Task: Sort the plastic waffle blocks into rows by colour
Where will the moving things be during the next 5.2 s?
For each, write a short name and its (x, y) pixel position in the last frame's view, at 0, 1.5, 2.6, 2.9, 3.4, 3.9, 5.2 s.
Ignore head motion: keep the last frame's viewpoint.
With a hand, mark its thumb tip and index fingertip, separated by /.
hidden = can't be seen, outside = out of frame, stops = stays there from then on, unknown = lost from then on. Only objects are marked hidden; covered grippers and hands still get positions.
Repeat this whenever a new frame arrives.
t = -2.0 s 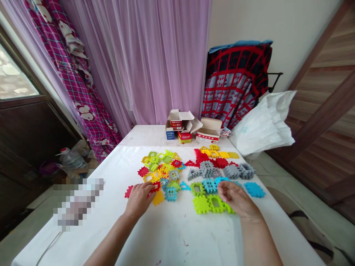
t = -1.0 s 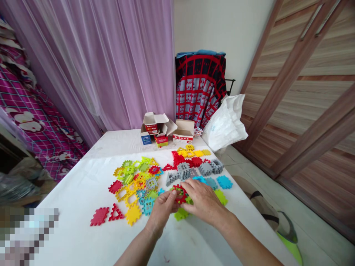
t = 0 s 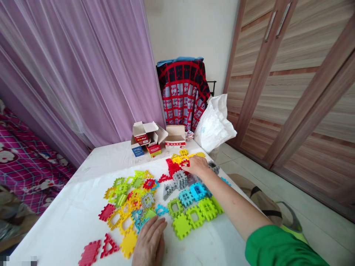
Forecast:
right hand: (182, 167)/(190, 164) (190, 168)/(188, 170) (193, 165)/(189, 162) (191, 171)/(184, 165) stops

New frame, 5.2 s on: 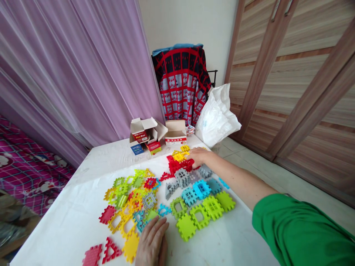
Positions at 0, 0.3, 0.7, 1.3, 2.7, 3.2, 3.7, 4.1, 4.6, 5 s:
red window waffle block: (150, 183) (150, 183) (150, 183) (150, 183) (150, 183) (150, 183) (150, 185) (136, 221) (145, 228) (156, 226)
left hand: (162, 237)/(168, 224) (162, 237)/(168, 225) (162, 237)/(168, 225) (163, 237)/(168, 225) (153, 245)/(162, 233) (98, 244)/(104, 230) (99, 242)/(104, 229) (113, 236)/(116, 223) (139, 235)/(140, 236) (150, 237)/(151, 235)
right hand: (194, 169)/(188, 163) (194, 168)/(187, 162) (197, 168)/(191, 158) (193, 159)/(191, 156) (187, 176)/(184, 176) (157, 195)/(155, 193) (151, 190)/(152, 182) (144, 226)/(132, 214) (161, 225)/(151, 216) (165, 236)/(156, 213)

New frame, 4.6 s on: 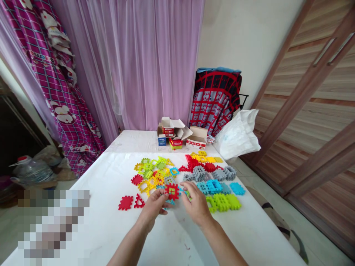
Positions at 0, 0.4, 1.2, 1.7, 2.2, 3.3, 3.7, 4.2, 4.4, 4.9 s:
red window waffle block: (172, 191) (179, 193) (189, 201) (190, 191) (199, 158) (202, 161) hidden hidden hidden hidden
solid red square waffle block: (126, 202) (126, 202) (126, 202) (126, 202) (126, 202) (126, 202) (126, 202) (129, 204) (136, 199) (165, 199)
left hand: (170, 193)/(166, 196) (179, 195)/(174, 198) (187, 194)/(185, 201) (188, 194)/(188, 198) (154, 199)/(157, 193) (150, 200)/(153, 192) (141, 199)/(144, 191) (133, 208)/(132, 196) (140, 203)/(135, 188) (163, 207)/(159, 188)
right hand: (184, 193)/(178, 185) (185, 202)/(181, 185) (198, 204)/(187, 190) (193, 201)/(190, 188) (203, 165)/(199, 153) (201, 164)/(195, 159) (174, 195)/(168, 196) (172, 199)/(167, 198) (170, 201)/(166, 200) (166, 197)/(164, 191)

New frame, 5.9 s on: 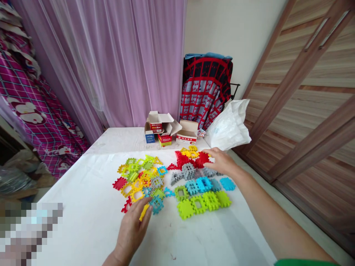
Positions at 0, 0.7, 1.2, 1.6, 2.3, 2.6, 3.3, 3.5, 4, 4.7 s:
solid red square waffle block: (204, 157) (201, 160) (199, 164) (199, 164) (199, 164) (199, 164) (199, 164) hidden hidden hidden
solid red square waffle block: (119, 183) (119, 183) (119, 183) (119, 183) (112, 179) (129, 185) (176, 192) (206, 159) (201, 159) (200, 162)
left hand: (150, 208)/(152, 201) (123, 215)/(126, 202) (123, 213)/(124, 202) (117, 202)/(119, 193) (112, 181)/(114, 183) (121, 189)/(127, 194) (163, 199)/(166, 201) (136, 193)/(137, 188) (115, 196)/(115, 189) (115, 197)/(116, 191)
right hand: (204, 166)/(201, 154) (205, 166)/(198, 157) (202, 159)/(197, 154) (178, 181)/(172, 179) (173, 201)/(168, 199) (164, 202)/(159, 194) (183, 199)/(177, 184) (207, 168)/(205, 157) (206, 164)/(201, 156) (203, 161)/(197, 154)

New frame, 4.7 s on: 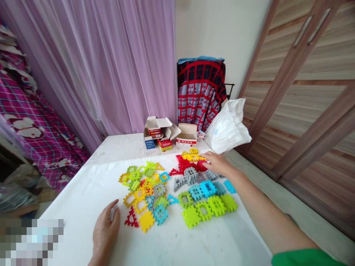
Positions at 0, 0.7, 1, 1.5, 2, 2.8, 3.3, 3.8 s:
yellow open-frame waffle block: (130, 199) (130, 201) (126, 206) (132, 209) (162, 207) (167, 208) (168, 208) (178, 214)
left hand: (116, 210)/(118, 203) (127, 210)/(127, 201) (125, 216)/(127, 211) (125, 205)/(129, 207) (154, 207)/(160, 206) (163, 212)/(164, 214) (165, 204)/(163, 211) (177, 207)/(174, 213)
right hand: (204, 164)/(198, 158) (189, 202)/(184, 198) (192, 202)/(187, 199) (186, 206)/(181, 201) (170, 219)/(171, 201) (172, 217)/(174, 200) (180, 210)/(176, 204) (184, 220)/(175, 206)

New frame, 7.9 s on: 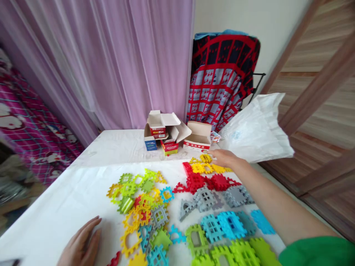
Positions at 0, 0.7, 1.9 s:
yellow window waffle block: (114, 191) (116, 193) (151, 255)
right hand: (213, 163)/(206, 154) (144, 230)/(137, 224) outside/(151, 239)

